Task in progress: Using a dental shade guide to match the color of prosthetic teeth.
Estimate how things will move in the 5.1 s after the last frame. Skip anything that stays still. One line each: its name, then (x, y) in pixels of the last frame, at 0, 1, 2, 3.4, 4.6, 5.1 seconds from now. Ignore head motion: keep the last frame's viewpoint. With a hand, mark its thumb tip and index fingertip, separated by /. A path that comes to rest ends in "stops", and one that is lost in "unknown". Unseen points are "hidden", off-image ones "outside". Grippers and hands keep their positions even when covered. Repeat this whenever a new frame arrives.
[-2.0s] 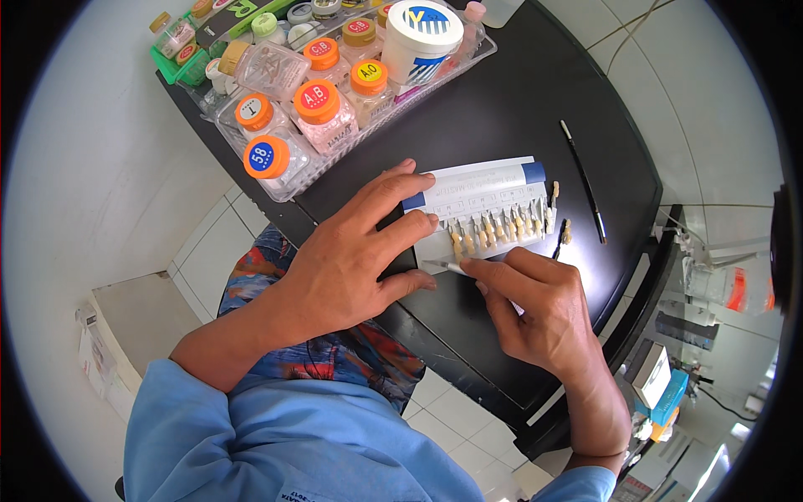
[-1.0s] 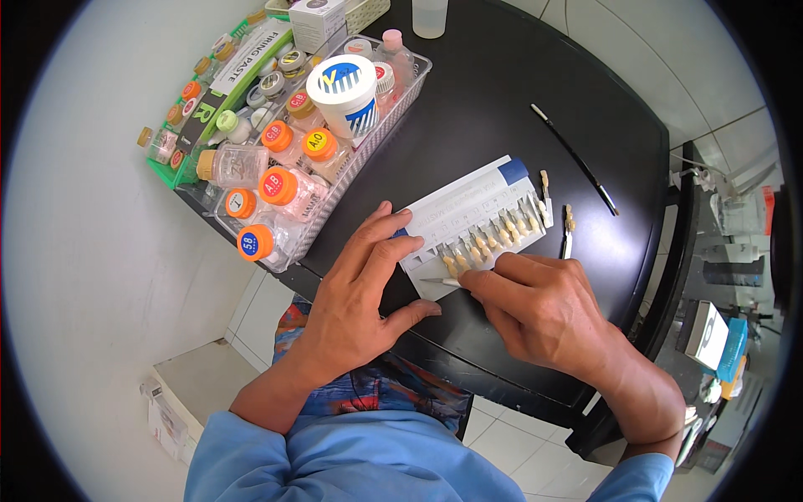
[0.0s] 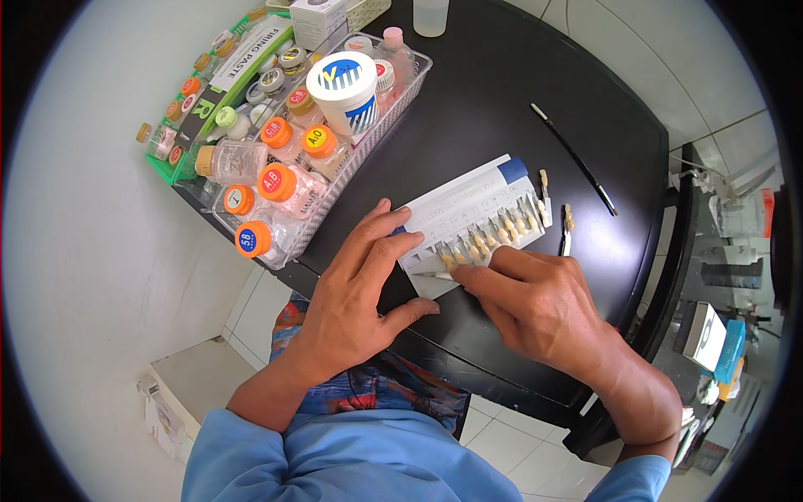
silver craft knife: (452, 276) (457, 287) (460, 278) (526, 273) (622, 183) (622, 183)
red-handled toothbrush: hidden hidden hidden hidden (577, 314) (531, 321)
right hand: (490, 297)/(473, 280) (490, 304)/(479, 291) (488, 295)/(478, 279) (504, 262)/(492, 245) (587, 297)/(597, 273) (536, 336)/(534, 318)

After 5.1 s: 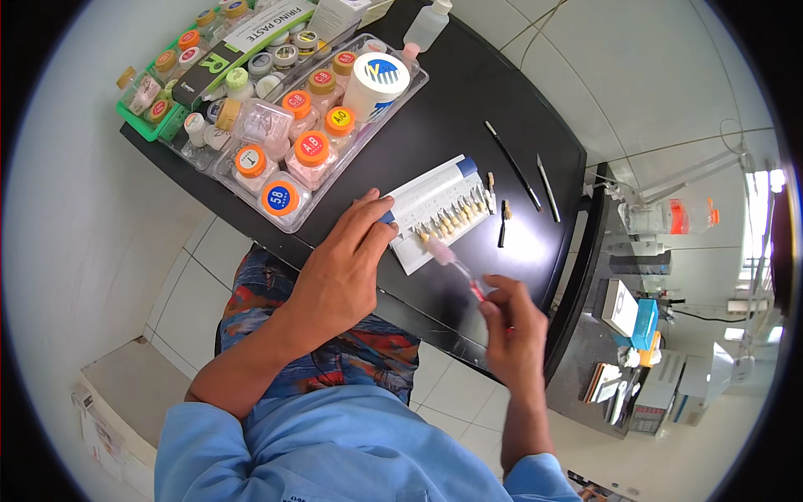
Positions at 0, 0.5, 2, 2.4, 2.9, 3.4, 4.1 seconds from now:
white and blue dental shade guide holder: (437, 212) (439, 213) (433, 211) (420, 215) (424, 211) (426, 206) (430, 207)
silver craft knife: (547, 187) (547, 187) (547, 187) (547, 187) (547, 187) (540, 182) (474, 260)
red-handled toothbrush: (478, 291) (475, 306) (554, 271) (533, 275) (526, 273) (525, 260) (525, 260)
left hand: (372, 250)/(390, 233) (376, 248)/(389, 234) (363, 244)/(376, 232) (381, 288)/(375, 238) (372, 273)/(375, 219) (368, 263)/(372, 205) (373, 269)/(382, 206)
right hand: (486, 301)/(483, 287) (487, 320)/(480, 305) (555, 304)/(554, 273) (533, 315)/(530, 283) (514, 311)/(518, 284) (544, 189)/(550, 183) (467, 267)/(466, 246)

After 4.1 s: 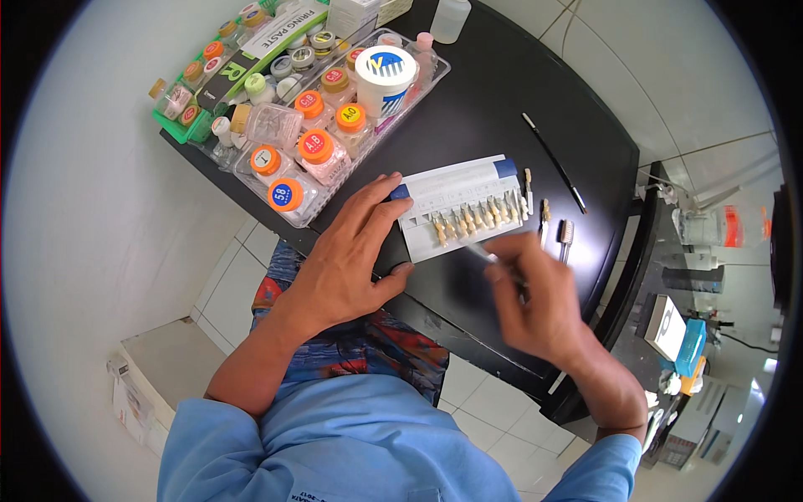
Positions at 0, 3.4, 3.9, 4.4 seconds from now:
silver craft knife: (499, 264) (458, 265) (459, 266) (464, 270)
right hand: (494, 271)/(491, 248) (465, 275)/(456, 257) stops

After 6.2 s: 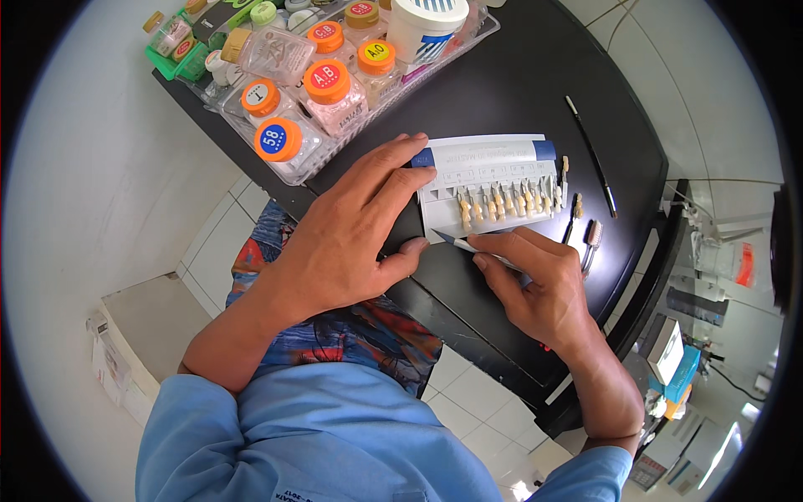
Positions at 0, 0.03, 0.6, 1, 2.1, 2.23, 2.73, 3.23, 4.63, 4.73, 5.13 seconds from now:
white and blue dental shade guide holder: hidden hidden (487, 184) (486, 184) hidden hidden hidden hidden (485, 188) (488, 196) (488, 207)
silver craft knife: (481, 252) (481, 252) (479, 251) (476, 252) (474, 249) (474, 251) (473, 252) (473, 251) (499, 237) (485, 243) (461, 248)
right hand: (482, 262)/(476, 241) (482, 262)/(476, 242) (482, 262)/(476, 242) (479, 262)/(474, 243) (478, 261)/(474, 241) (478, 263)/(474, 243) (477, 262)/(472, 245) (478, 263)/(473, 244) (508, 255)/(509, 231) (503, 266)/(502, 239) (482, 278)/(478, 247)

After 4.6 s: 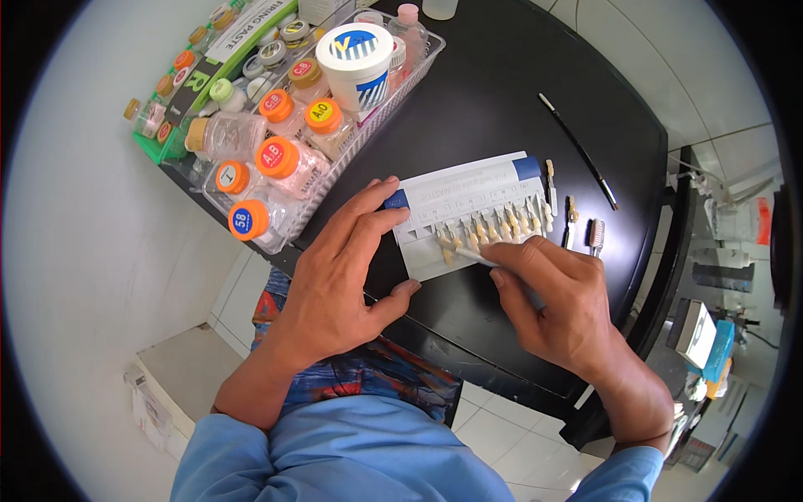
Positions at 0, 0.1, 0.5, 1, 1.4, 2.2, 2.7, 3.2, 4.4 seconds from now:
white and blue dental shade guide holder: (468, 212) (472, 220) (474, 231) (475, 232) (476, 231) (475, 231) (462, 213) (459, 212) (456, 210)
silver craft knife: (487, 261) (475, 269) (452, 278) (451, 273) (451, 273) (454, 279) (461, 296) (466, 297) (469, 299)
left hand: (401, 283)/(407, 213) (396, 284)/(409, 212) (387, 289)/(413, 211) (390, 288)/(417, 206) (392, 287)/(419, 206) (399, 288)/(416, 202) (414, 295)/(404, 205) (417, 294)/(399, 216) (417, 292)/(392, 224)
right hand: (500, 277)/(495, 255) (498, 288)/(489, 263) (480, 303)/(467, 275) (481, 299)/(463, 271) (479, 299)/(463, 269) (480, 307)/(465, 282) (477, 320)/(469, 293) (489, 317)/(476, 298) (493, 320)/(480, 301)

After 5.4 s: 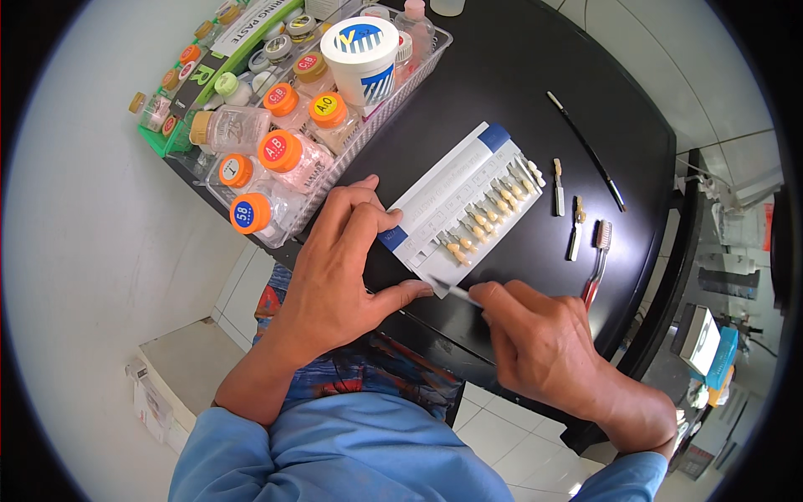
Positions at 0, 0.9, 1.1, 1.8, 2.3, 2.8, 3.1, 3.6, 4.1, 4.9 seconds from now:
silver craft knife: (473, 300) (468, 301) (476, 297) (482, 295) (485, 297) (479, 303) (480, 298) (478, 295) (467, 291) (476, 281)

